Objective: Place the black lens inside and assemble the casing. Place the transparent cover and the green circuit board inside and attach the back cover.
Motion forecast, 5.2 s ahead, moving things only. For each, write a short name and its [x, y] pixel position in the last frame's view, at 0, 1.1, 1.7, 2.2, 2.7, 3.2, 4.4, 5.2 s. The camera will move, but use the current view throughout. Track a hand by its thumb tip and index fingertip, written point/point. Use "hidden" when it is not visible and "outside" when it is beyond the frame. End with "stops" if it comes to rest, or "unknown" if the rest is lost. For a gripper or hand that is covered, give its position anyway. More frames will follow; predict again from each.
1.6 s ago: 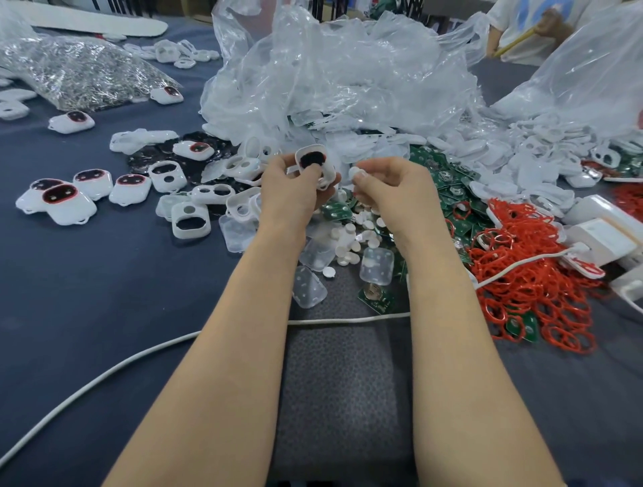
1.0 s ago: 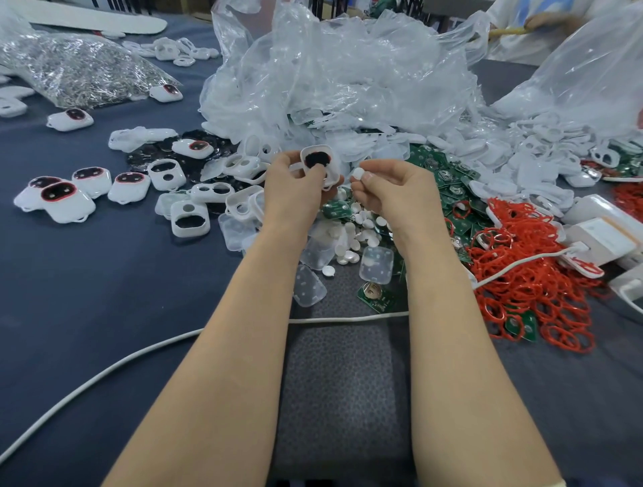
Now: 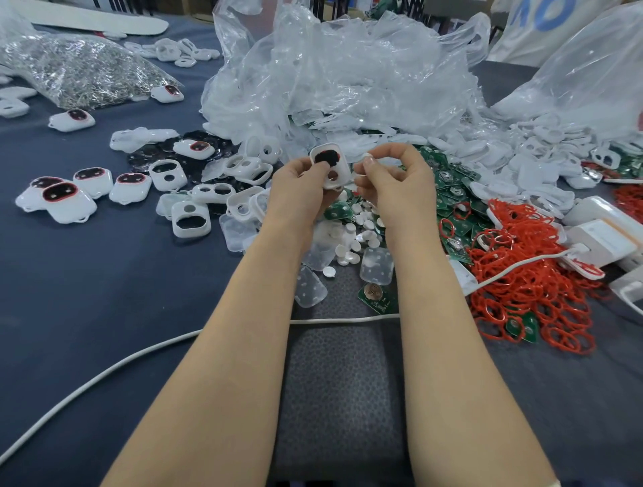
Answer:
small white round button: [366, 159] [341, 169] hidden hidden hidden hidden hidden hidden
left hand: [325, 168]/[333, 167] [330, 164]/[335, 163] [320, 142]/[347, 165] [343, 179]/[348, 164] [339, 174]/[344, 160] [322, 166]/[317, 157] [328, 174]/[319, 155] [331, 167]/[327, 155]
right hand: [366, 162]/[371, 156] [346, 166]/[348, 165] [346, 171]/[345, 168] [349, 168]/[344, 165] [347, 167]/[364, 160] [401, 164]/[395, 163] [382, 164]/[385, 160] [378, 159]/[383, 154]

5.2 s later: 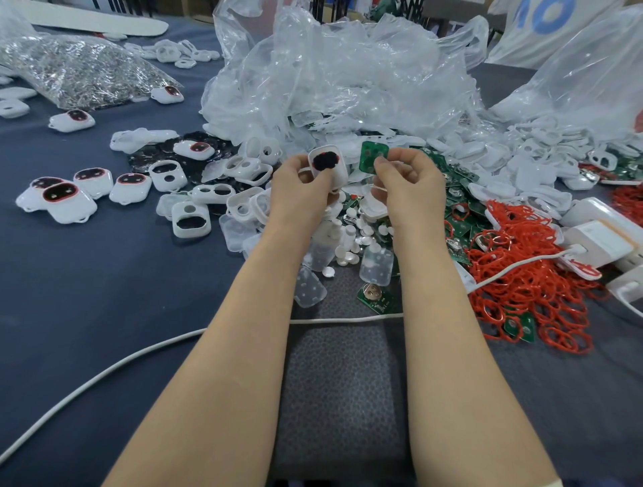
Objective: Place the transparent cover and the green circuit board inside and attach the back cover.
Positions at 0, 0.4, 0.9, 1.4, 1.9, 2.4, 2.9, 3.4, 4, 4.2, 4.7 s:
white casing with black lens: [328, 166] [332, 168] [296, 153] [284, 149] [297, 155] [326, 162] [333, 170] [332, 171] [333, 172] stops
green circuit board: [373, 157] [369, 155] [368, 201] [370, 205] [370, 205] [370, 205] [370, 205] [370, 205] [370, 205] hidden hidden
transparent plastic cover: [320, 254] [320, 254] [320, 254] [320, 243] [359, 186] [367, 159] [370, 166] [368, 170] [349, 166] [341, 171] [337, 174]
left hand: [330, 168]/[327, 156] [309, 150]/[327, 159] [300, 157]/[293, 149] [289, 150]/[283, 146] [302, 158]/[296, 151] [326, 163]/[317, 151] [327, 170]/[331, 157] [328, 173]/[329, 158] [316, 161]/[335, 168] [312, 157]/[333, 169] [317, 164]/[331, 167]
right hand: [377, 160]/[382, 155] [386, 144]/[376, 151] [373, 184]/[372, 171] [311, 241]/[306, 224] [351, 175]/[357, 182] [374, 172]/[369, 153] [376, 179]/[378, 137] [377, 170]/[385, 157] [359, 162]/[365, 161] [344, 167]/[352, 164] [343, 168]/[350, 170]

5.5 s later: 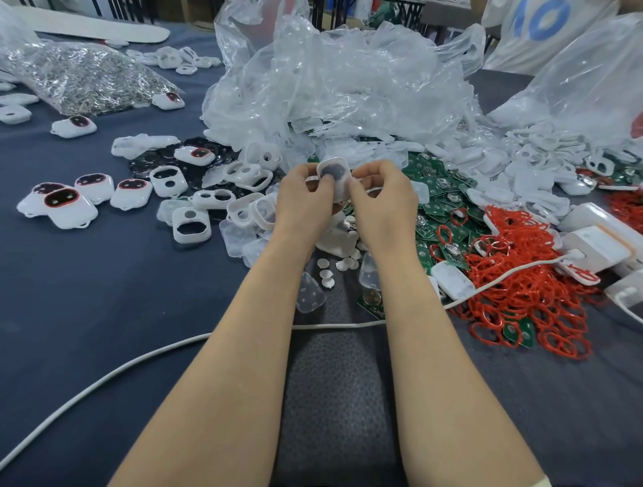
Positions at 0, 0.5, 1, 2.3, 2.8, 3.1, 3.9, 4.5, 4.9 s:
white casing with black lens: [334, 178] [334, 179] [326, 179] [333, 179] [340, 184] [345, 191] [346, 191] [349, 188] [345, 185]
green circuit board: hidden hidden hidden [387, 169] [358, 176] [351, 185] [347, 188] [349, 183] [347, 180]
left hand: [325, 177]/[328, 170] [331, 186]/[331, 176] [329, 175]/[327, 171] [315, 176]/[325, 173] [323, 180]/[332, 172] [331, 183]/[349, 178] [331, 181]/[349, 177] [344, 183]/[347, 175] [338, 182]/[345, 172]
right hand: [350, 176]/[352, 175] [347, 176]/[355, 171] [339, 172]/[339, 173] [381, 171]/[385, 162] [369, 169]/[363, 157] [360, 173]/[351, 165] [356, 174]/[354, 168] [354, 173]/[359, 173] [356, 170]/[357, 160]

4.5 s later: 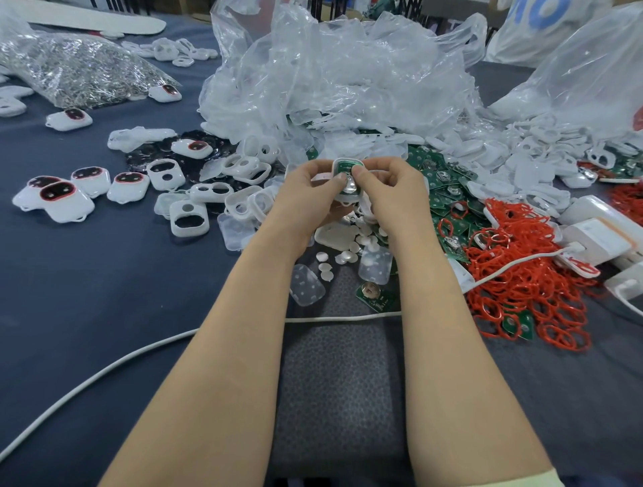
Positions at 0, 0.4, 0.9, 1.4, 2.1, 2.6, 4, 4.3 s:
left hand: [342, 175]/[346, 168] [337, 174]/[344, 165] [323, 171]/[336, 161] [326, 174]/[336, 164] [329, 176]/[340, 163] [331, 172]/[341, 163] [328, 169]/[335, 166] [324, 163]/[337, 165]
right hand: [353, 166]/[358, 165] [355, 162]/[356, 152] [341, 170]/[342, 149] [353, 166]/[354, 157] [356, 164]/[347, 159] [356, 166]/[347, 152] [349, 164]/[348, 161] [351, 164]/[352, 161]

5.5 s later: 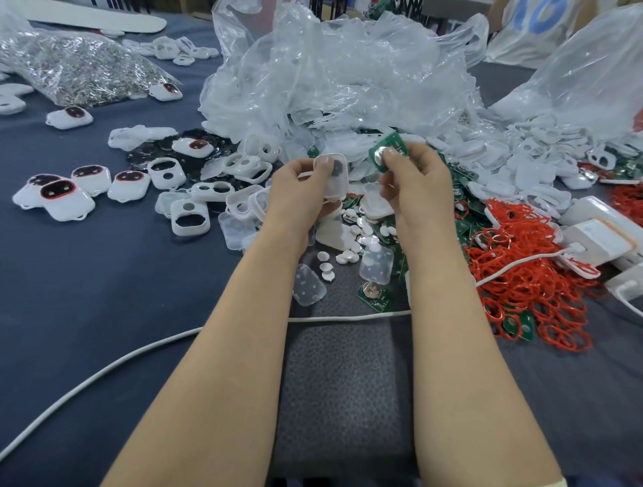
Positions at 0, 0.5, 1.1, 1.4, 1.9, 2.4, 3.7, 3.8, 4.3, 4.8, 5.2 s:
white casing with black lens: [332, 177] [334, 177] [337, 176] [340, 179] [345, 179] [340, 177] [340, 180] [341, 180] [338, 176] [302, 162] [302, 163]
green circuit board: [388, 152] [368, 176] hidden hidden hidden [355, 162] [343, 175] [342, 175] [338, 173] [302, 161] [303, 162]
transparent plastic cover: [332, 177] [334, 177] [337, 176] [340, 179] [345, 179] [339, 179] hidden hidden hidden hidden hidden
white back cover: [335, 235] [335, 235] [335, 235] [335, 235] [335, 235] [335, 235] [335, 235] [335, 235] [335, 235] [334, 232] [333, 213]
left hand: [326, 159]/[329, 167] [333, 167]/[329, 162] [334, 166]/[338, 160] [340, 170]/[341, 165] [329, 166]/[343, 163] [321, 166]/[333, 161] [326, 162]/[341, 163] [327, 161]/[340, 164] [337, 170]/[338, 163] [297, 151]/[294, 151] [296, 151]/[293, 152]
right hand: [383, 153]/[389, 147] [376, 171]/[362, 160] [352, 163]/[348, 164] [355, 166]/[350, 170] [367, 163]/[358, 169] [366, 155]/[360, 142] [351, 164]/[342, 150] [351, 164]/[343, 146] [348, 169]/[347, 158] [328, 247]/[335, 220] [335, 195]/[341, 207]

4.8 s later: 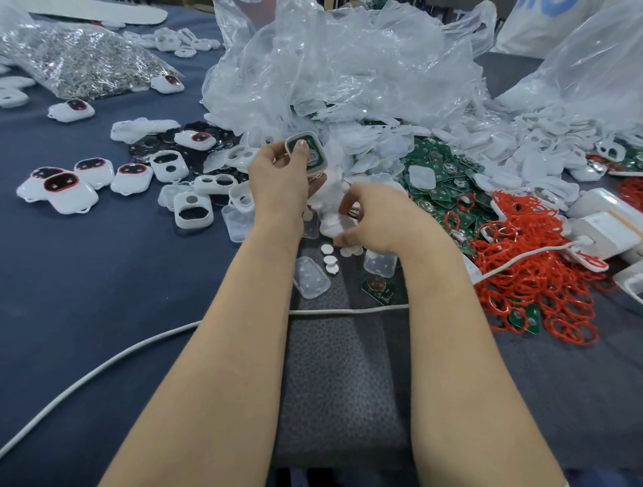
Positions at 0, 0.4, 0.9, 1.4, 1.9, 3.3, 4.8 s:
white casing with black lens: [306, 154] [306, 154] [328, 165] [334, 167] [337, 169] [338, 167] [353, 163]
green circuit board: [306, 153] [307, 153] [329, 163] [335, 165] [338, 167] [338, 165] hidden
white back cover: [339, 225] [337, 205] [358, 157] [363, 153] [364, 152] [364, 144] [355, 156]
left hand: [301, 142]/[298, 143] [300, 143]/[297, 144] [321, 153]/[322, 152] [322, 156]/[328, 152] [324, 155]/[333, 153] [321, 161]/[332, 151] [360, 156]/[361, 138]
right hand: [332, 240]/[339, 212] [340, 187]/[346, 199] [372, 147]/[365, 145] [374, 151]/[381, 133] [374, 149]/[376, 138] [367, 154]/[369, 144] [367, 150]/[362, 148]

